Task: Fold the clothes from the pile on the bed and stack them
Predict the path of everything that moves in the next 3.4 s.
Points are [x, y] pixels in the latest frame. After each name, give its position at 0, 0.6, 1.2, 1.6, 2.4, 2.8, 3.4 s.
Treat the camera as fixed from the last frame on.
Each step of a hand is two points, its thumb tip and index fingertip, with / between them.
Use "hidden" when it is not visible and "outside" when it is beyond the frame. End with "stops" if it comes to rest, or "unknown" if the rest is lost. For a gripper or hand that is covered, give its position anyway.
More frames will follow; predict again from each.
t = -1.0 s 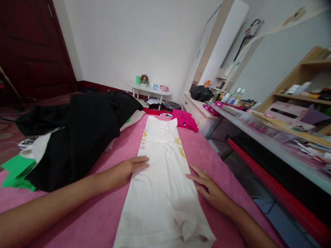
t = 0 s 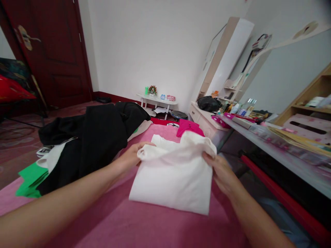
white shirt with yellow and pink print: [175, 172] [170, 168] [166, 171] [166, 171] [168, 173] [169, 170] [169, 168]
left hand: [155, 157]/[154, 153] [155, 155]/[155, 147] [173, 148]/[173, 142] [168, 142]/[167, 144] [159, 145]/[160, 138] [155, 139]/[156, 135] [159, 142]/[153, 131]
right hand: [201, 156]/[197, 159] [190, 158]/[189, 154] [175, 153]/[168, 154] [177, 153]/[170, 154] [187, 149]/[187, 146] [186, 146]/[185, 140] [183, 145]/[184, 143]

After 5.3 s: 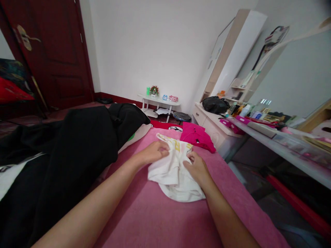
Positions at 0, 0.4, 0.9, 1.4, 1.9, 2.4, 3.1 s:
white shirt with yellow and pink print: [176, 169] [184, 170] [198, 145] [196, 134] [196, 135] [199, 136] [199, 136]
left hand: [168, 156]/[169, 158] [189, 174]/[188, 180] [167, 155]/[166, 163] [167, 155]/[164, 163] [167, 156]/[165, 163] [168, 156]/[166, 163] [172, 179]/[173, 167]
right hand: [186, 162]/[186, 159] [183, 157]/[184, 150] [204, 135]/[202, 130] [203, 133]/[206, 138] [209, 135]/[213, 131] [199, 148]/[208, 145] [200, 168]/[207, 163]

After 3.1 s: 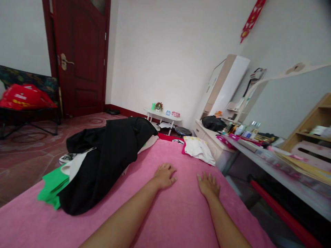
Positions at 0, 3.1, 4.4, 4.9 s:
black long-sleeved top: [109, 155] [134, 155] hidden [151, 156]
left hand: [177, 180]/[177, 171] [196, 212]/[192, 209] unknown
right hand: [199, 175]/[205, 172] [204, 182]/[201, 179] [134, 166]/[142, 147] [153, 148]/[155, 147]

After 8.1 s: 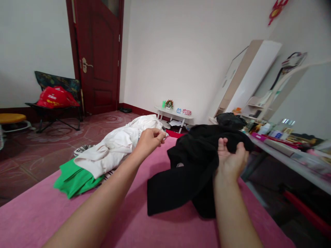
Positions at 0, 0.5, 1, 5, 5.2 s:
black long-sleeved top: [197, 169] [202, 170] [187, 174] [183, 160] [178, 160]
left hand: [167, 134]/[166, 142] [187, 171]/[184, 160] [179, 142]/[182, 137] [144, 114]/[143, 107] [149, 169]/[161, 165]
right hand: [236, 141]/[237, 144] [227, 129]/[223, 130] [175, 159]/[180, 136] unknown

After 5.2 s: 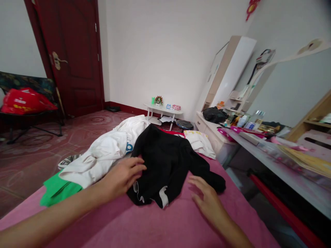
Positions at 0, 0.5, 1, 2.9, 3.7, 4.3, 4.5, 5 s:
black long-sleeved top: [164, 162] [164, 163] [163, 163] [167, 195] [169, 181] [173, 176] [169, 176] [169, 176]
left hand: [137, 174]/[148, 168] [122, 193]/[136, 191] [115, 123]/[108, 111] [164, 190]/[164, 188] [172, 167]/[169, 158] [171, 166]/[169, 158] [172, 167]/[169, 158] [165, 157]/[160, 147]
right hand: [196, 195]/[187, 182] [176, 205]/[165, 193] [178, 204]/[171, 199] [211, 177]/[207, 175] [185, 163]/[185, 159] [182, 150]/[182, 144] [174, 155]/[177, 149] [176, 156]/[179, 151]

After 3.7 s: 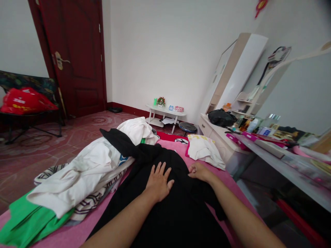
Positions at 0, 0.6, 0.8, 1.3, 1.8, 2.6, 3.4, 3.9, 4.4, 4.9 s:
black long-sleeved top: [171, 200] [175, 197] [171, 197] [171, 197] [166, 194] [168, 198] stops
left hand: [174, 180]/[172, 168] [174, 180]/[171, 168] [174, 180]/[171, 169] [167, 167]/[161, 154] [158, 153]/[153, 146] [163, 156]/[159, 148] [170, 158]/[168, 151] [171, 159]/[168, 152] [170, 165]/[167, 157] [166, 173]/[163, 163]
right hand: [190, 174]/[190, 170] [187, 160]/[186, 152] [177, 164]/[181, 157] [179, 165]/[183, 158] [179, 164]/[183, 158] [178, 158]/[182, 153] [172, 158]/[173, 152] [173, 158]/[175, 152] unknown

